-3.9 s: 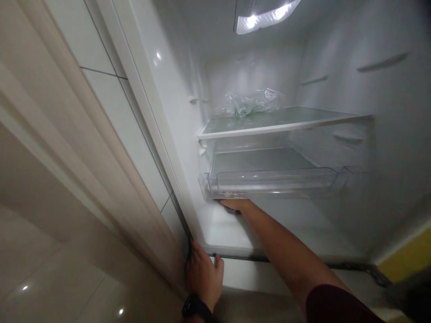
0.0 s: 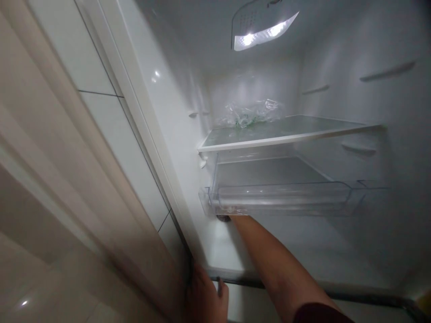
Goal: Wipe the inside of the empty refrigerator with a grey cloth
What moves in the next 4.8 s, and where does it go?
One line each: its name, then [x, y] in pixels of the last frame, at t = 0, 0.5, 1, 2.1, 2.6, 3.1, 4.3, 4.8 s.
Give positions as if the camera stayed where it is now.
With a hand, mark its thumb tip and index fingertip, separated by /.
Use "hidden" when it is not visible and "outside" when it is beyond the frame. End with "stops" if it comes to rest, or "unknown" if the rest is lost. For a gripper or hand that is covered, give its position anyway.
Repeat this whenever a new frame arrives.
grey cloth: hidden hidden [235, 227] hidden hidden [226, 236] hidden hidden

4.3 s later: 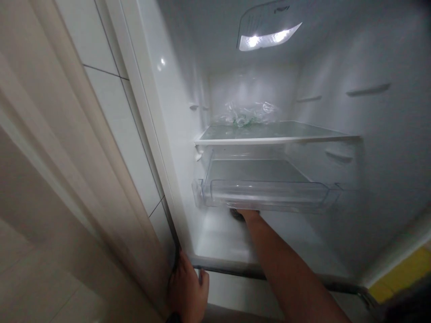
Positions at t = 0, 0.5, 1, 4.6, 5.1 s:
grey cloth: hidden hidden [211, 218] [239, 224] hidden

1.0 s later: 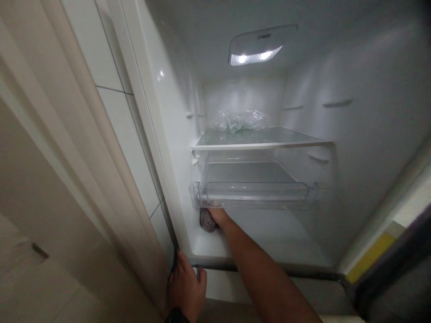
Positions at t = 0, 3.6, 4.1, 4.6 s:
grey cloth: [207, 220] [234, 224] hidden hidden
right hand: [204, 201]/[201, 205] [238, 222]/[231, 218] unknown

